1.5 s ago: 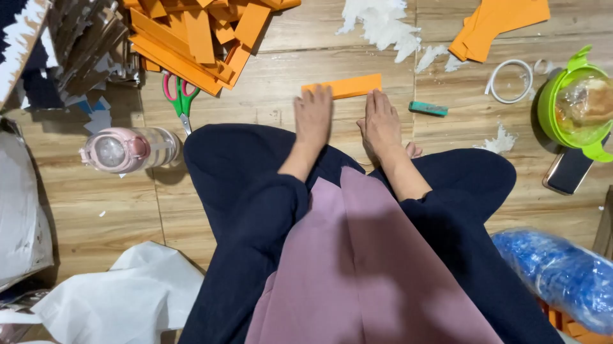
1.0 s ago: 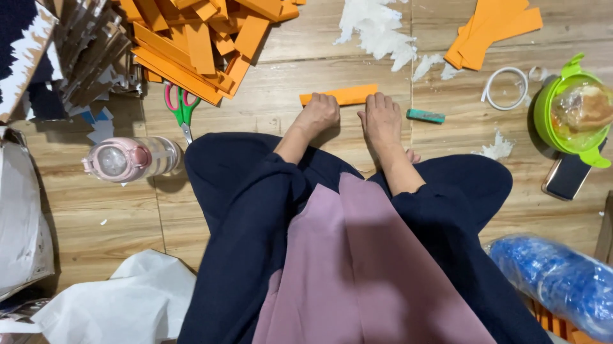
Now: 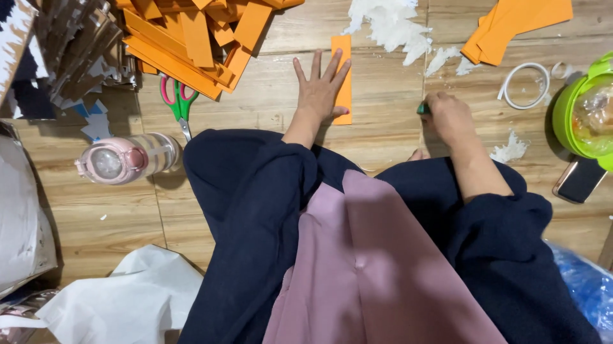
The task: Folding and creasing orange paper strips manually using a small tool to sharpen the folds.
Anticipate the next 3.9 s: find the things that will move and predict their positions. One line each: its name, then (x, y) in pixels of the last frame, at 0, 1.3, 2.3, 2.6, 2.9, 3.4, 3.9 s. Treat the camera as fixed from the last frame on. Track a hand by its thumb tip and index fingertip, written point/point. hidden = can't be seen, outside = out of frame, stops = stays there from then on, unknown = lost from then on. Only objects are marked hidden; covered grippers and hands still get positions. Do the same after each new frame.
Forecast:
orange paper strip: (341, 80) (343, 76) (344, 80) (345, 79) (344, 86) (318, 108) outside
small green creasing tool: (424, 109) (349, 49) (352, 87) (351, 33) (358, 31) (418, 53) (425, 66)
left hand: (349, 111)/(348, 59) (343, 117)/(340, 53) (343, 121)/(338, 55) (346, 121)/(338, 53) (343, 126)/(340, 62) (319, 86)/(317, 78) outside
right hand: (428, 116)/(430, 105) (351, 52)/(356, 47) (353, 91)/(354, 86) (352, 35)/(354, 31) (362, 33)/(364, 29) (390, 85)/(404, 61) (346, 90)/(356, 67)

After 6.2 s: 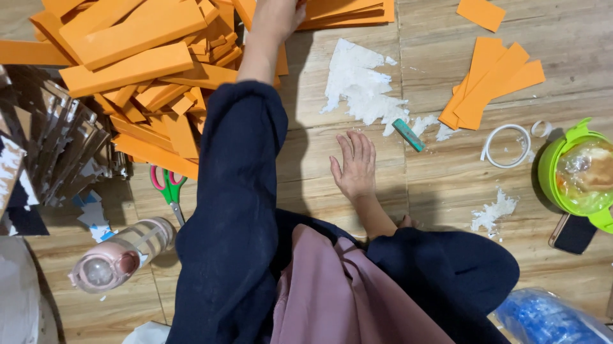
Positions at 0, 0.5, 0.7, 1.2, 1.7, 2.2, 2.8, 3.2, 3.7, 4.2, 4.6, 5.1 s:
orange paper strip: hidden (322, 157) (339, 175) (333, 174) (333, 169) (330, 172) (332, 169) (324, 163) (337, 180) (338, 180) (335, 181) (329, 190)
left hand: (304, 4)/outside (305, 172)/(304, 169) (320, 196)/(309, 175) (299, 178)/(298, 176) (305, 182)/(297, 169) (304, 183)/(299, 175) (306, 177)/(307, 174) (302, 172)/(302, 160) (311, 187)/(310, 183) (308, 183)/(308, 183) (305, 183)/(306, 185) (303, 190)/(303, 191)
right hand: (331, 159)/(340, 137) (357, 147)/(352, 155) (351, 169)/(359, 159) (350, 176)/(358, 168) (353, 172)/(362, 164) (353, 172)/(360, 166) (356, 167)/(359, 162) (326, 186)/(336, 167) (324, 182)/(325, 178) (327, 179)/(323, 175) (327, 179)/(324, 176) (327, 187)/(327, 185)

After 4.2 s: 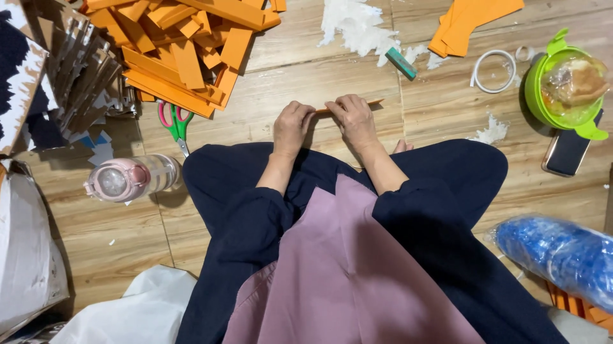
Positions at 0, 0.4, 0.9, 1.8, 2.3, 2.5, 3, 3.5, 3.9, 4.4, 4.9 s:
orange paper strip: (341, 108) (339, 109) (333, 117) (338, 111) (343, 116) (341, 119) (324, 114) (330, 107) (325, 101) (335, 110) (338, 111)
left hand: (313, 112)/(313, 111) (311, 111)/(312, 113) (309, 119)/(309, 119) (311, 119)/(307, 122) (313, 118)/(310, 121) (314, 121)/(311, 122) (296, 113)/(297, 101) (301, 115)/(305, 109) (298, 110)/(298, 102) (298, 108)/(299, 101) (309, 110)/(308, 112)
right hand: (331, 110)/(327, 106) (331, 108)/(328, 105) (332, 113)/(331, 113) (333, 116)/(339, 118) (339, 117)/(336, 115) (339, 120)/(335, 118) (342, 122)/(345, 91) (354, 110)/(354, 101) (348, 102)/(370, 78) (330, 107)/(331, 108) (328, 109)/(331, 108)

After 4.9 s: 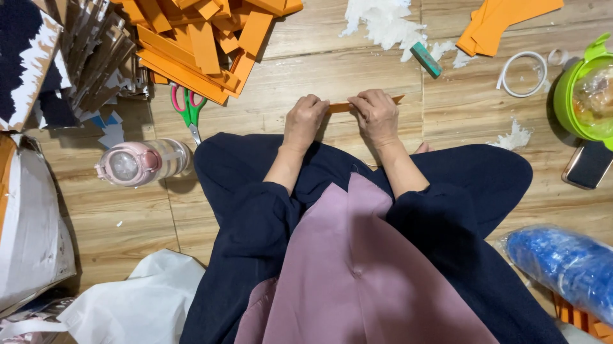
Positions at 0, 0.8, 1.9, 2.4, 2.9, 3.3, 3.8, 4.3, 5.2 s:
orange paper strip: (358, 105) (358, 99) (357, 99) (359, 100) (360, 98) (358, 99) (359, 101) (356, 97) (340, 68)
left hand: (328, 102)/(327, 104) (329, 108)/(325, 111) (325, 107)/(313, 101) (369, 141)/(368, 101) (374, 138)/(370, 99) (378, 138)/(379, 100) (372, 136)/(377, 100) (359, 137)/(346, 99) (347, 80)/(355, 45)
right hand: (349, 102)/(351, 101) (347, 107)/(352, 109) (352, 101)/(356, 100) (377, 107)/(380, 104) (381, 102)/(382, 102) (393, 102)/(394, 100) (381, 110)/(386, 95) (367, 128)/(390, 99) (354, 101)/(352, 106)

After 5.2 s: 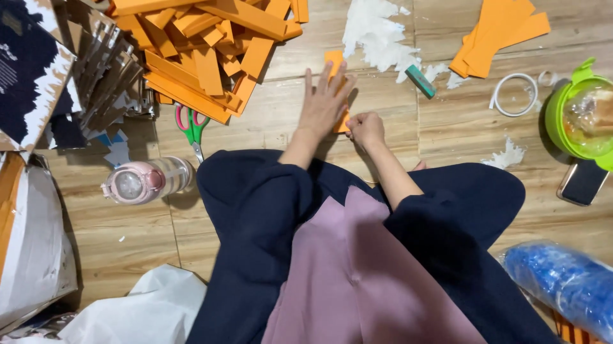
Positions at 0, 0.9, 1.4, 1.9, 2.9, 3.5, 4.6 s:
small green creasing tool: (420, 81) (342, 115) (337, 37) (349, 145) (462, 82) stops
orange paper strip: hidden hidden hidden hidden hidden outside (367, 67)
left hand: (344, 103)/(351, 72) (342, 131)/(335, 73) (337, 133)/(332, 73) (336, 138)/(338, 77) outside outside (333, 72)/(334, 76)
right hand: (351, 122)/(348, 127) (346, 114)/(344, 110) (342, 41)/(341, 35) (353, 148)/(351, 143) (371, 95)/(381, 74) (368, 99)/(379, 77) (355, 106)/(361, 85)

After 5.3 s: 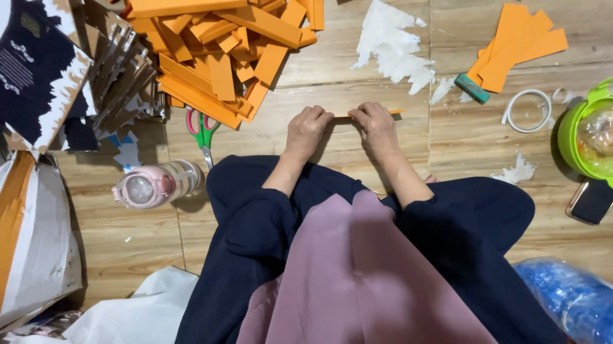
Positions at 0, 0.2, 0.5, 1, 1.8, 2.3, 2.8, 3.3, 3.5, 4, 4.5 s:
left hand: (330, 115)/(330, 117) (330, 113)/(328, 117) (328, 129)/(325, 132) (327, 133)/(326, 133) (327, 133)/(319, 130) (364, 164)/(363, 126) (373, 160)/(370, 122) (378, 160)/(375, 122) (379, 160)/(374, 122) (369, 161)/(372, 122) (320, 128)/(322, 123)
right hand: (350, 117)/(351, 114) (350, 114)/(352, 112) (348, 127)/(355, 131) (350, 131)/(355, 132) (352, 129)/(356, 127) (369, 130)/(371, 127) (375, 123)/(379, 124) (387, 121)/(392, 120) (388, 120)/(392, 120) (368, 140)/(375, 123) (368, 139)/(379, 120)

